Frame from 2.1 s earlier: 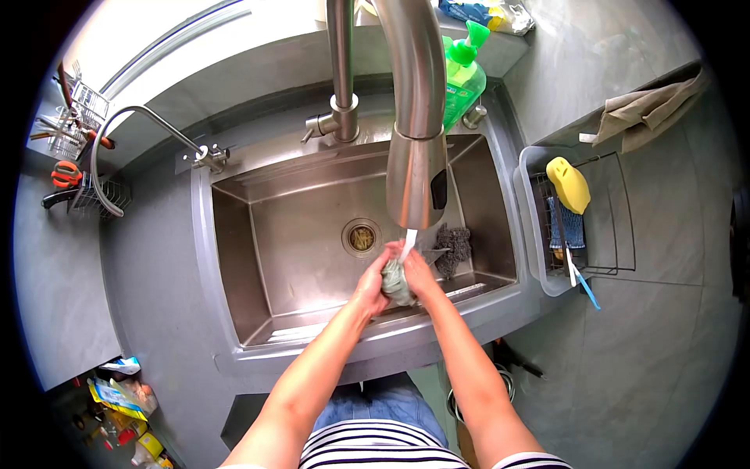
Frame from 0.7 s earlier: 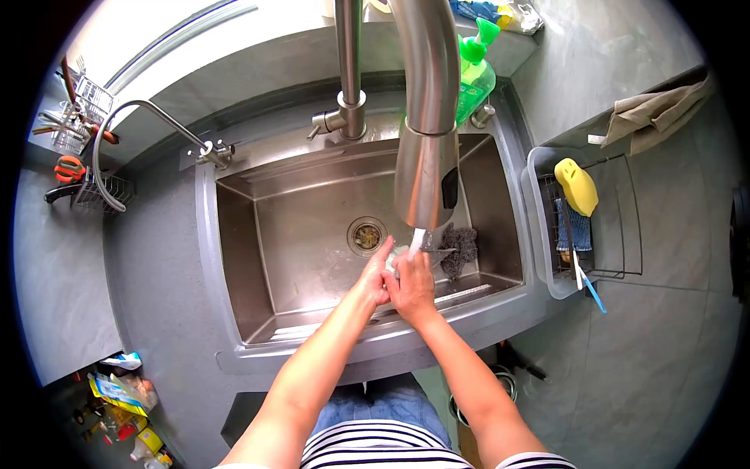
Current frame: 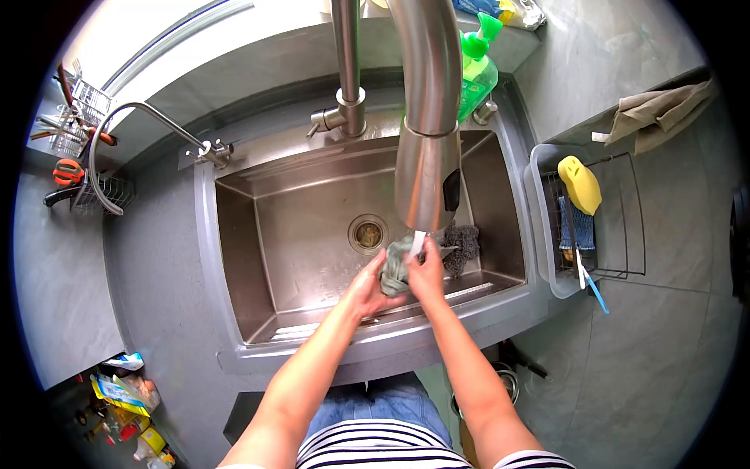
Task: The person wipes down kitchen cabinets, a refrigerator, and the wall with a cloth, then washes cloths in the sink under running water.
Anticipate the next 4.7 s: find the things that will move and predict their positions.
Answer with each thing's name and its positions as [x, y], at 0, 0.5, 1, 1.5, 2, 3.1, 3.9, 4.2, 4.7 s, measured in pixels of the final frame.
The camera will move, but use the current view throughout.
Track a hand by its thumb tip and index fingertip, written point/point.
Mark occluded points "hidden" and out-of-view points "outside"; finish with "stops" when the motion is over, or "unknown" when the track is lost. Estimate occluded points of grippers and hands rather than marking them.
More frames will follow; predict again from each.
light green cloth: [397, 267] [393, 268] [388, 271] [393, 275] [387, 261] [298, 254] [295, 247] [277, 247] [313, 278]
left hand: [384, 251]/[397, 253] [384, 238]/[395, 239] [390, 244]/[402, 250] [393, 239]/[413, 257] [385, 254]/[382, 247] [266, 233]/[289, 228] [271, 232]/[278, 228] [259, 235]/[261, 231] [299, 247]/[322, 251]
right hand: [407, 250]/[413, 243] [402, 247]/[405, 244] [379, 263]/[386, 256] [389, 275]/[395, 267] [411, 256]/[406, 254] [299, 156]/[292, 146] [300, 169]/[295, 158] [312, 163]/[311, 154] [307, 289]/[310, 269]

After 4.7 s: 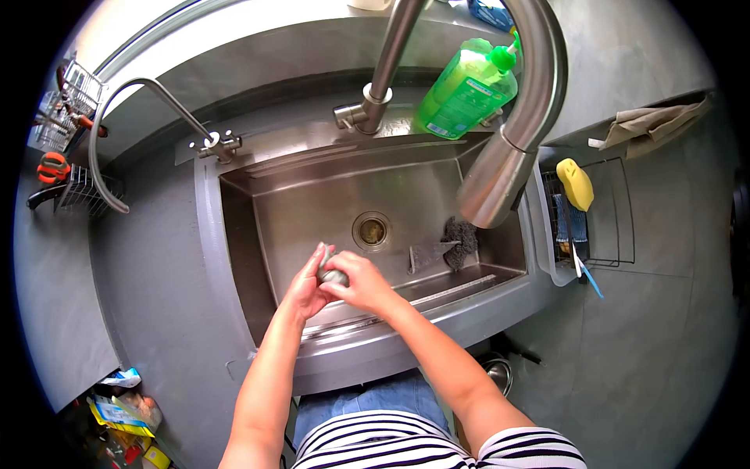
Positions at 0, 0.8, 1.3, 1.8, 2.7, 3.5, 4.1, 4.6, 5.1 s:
light green cloth: [333, 277] [336, 260] [347, 266] [337, 266] [364, 264] [404, 251] [467, 234] [506, 236] [507, 234]
gray scourer and mesh cloth bunch: [449, 245] [449, 245] [449, 245] [449, 245] [451, 245] [435, 226] [581, 214] [610, 223] [611, 239]
left hand: [318, 245]/[338, 249] [347, 281]/[346, 268] [336, 271]/[338, 257] [346, 297]/[335, 299] [375, 287]/[365, 267] [431, 269]/[419, 260] [504, 266]/[488, 255] [542, 271]/[528, 260] [543, 271]/[526, 247]
right hand: [327, 288]/[330, 267] [353, 280]/[332, 256] [345, 276]/[348, 270] [350, 288]/[325, 276] [422, 255]/[421, 240] [447, 240]/[451, 231] [581, 251]/[591, 246] [614, 242]/[614, 241] [584, 258]/[599, 232]

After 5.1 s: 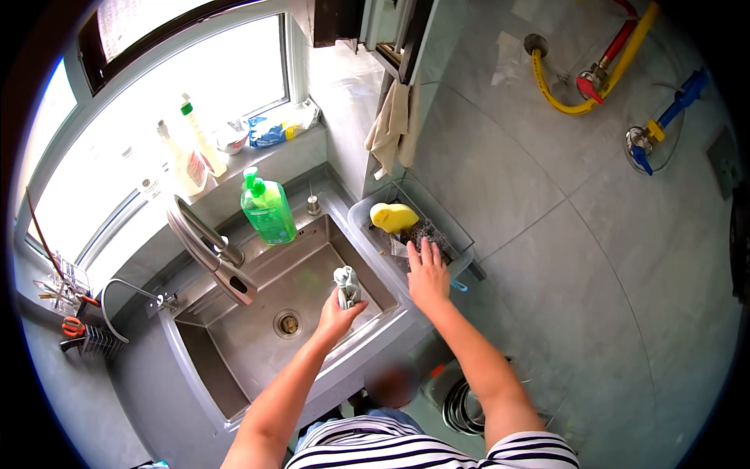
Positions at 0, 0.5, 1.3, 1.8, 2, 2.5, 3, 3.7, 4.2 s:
light green cloth: [347, 287] [376, 267] [409, 257] [416, 242] stops
beige cloth: [393, 129] [393, 129] [393, 129] [393, 129] [396, 108] [402, 140] [348, 286] [228, 351] [287, 349]
left hand: [365, 303]/[351, 292] [362, 270]/[367, 267] [375, 229]/[376, 222] [394, 210]/[390, 183] [376, 194]/[369, 168] [376, 186]/[359, 156] [318, 298]/[322, 295] [218, 357]/[215, 351] [261, 341]/[268, 338]
right hand: [413, 271]/[412, 243] [390, 274]/[389, 261] [451, 228]/[448, 224] [438, 196]/[442, 171] [403, 124]/[422, 110] [443, 127]/[431, 131] [377, 270]/[381, 269] [214, 296]/[213, 267] [279, 331]/[285, 333]

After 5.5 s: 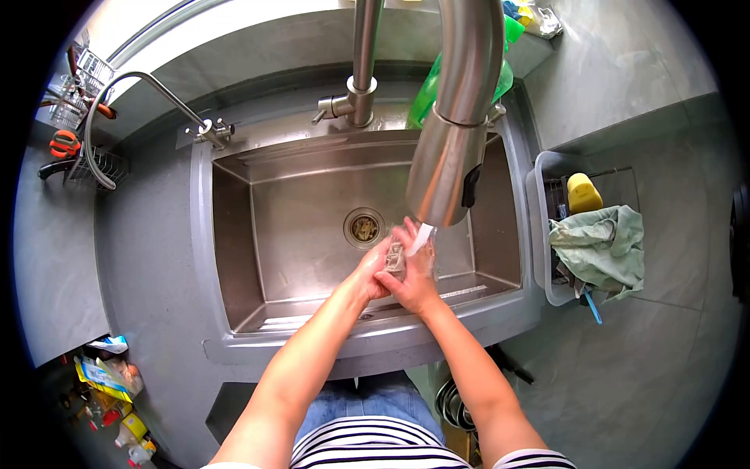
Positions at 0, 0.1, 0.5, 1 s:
left hand: [393, 234]/[414, 238] [388, 237]/[411, 244] [387, 228]/[410, 241] [378, 231]/[407, 243]
right hand: [387, 259]/[399, 237] [393, 256]/[400, 243] [393, 256]/[401, 247] [380, 265]/[390, 252]

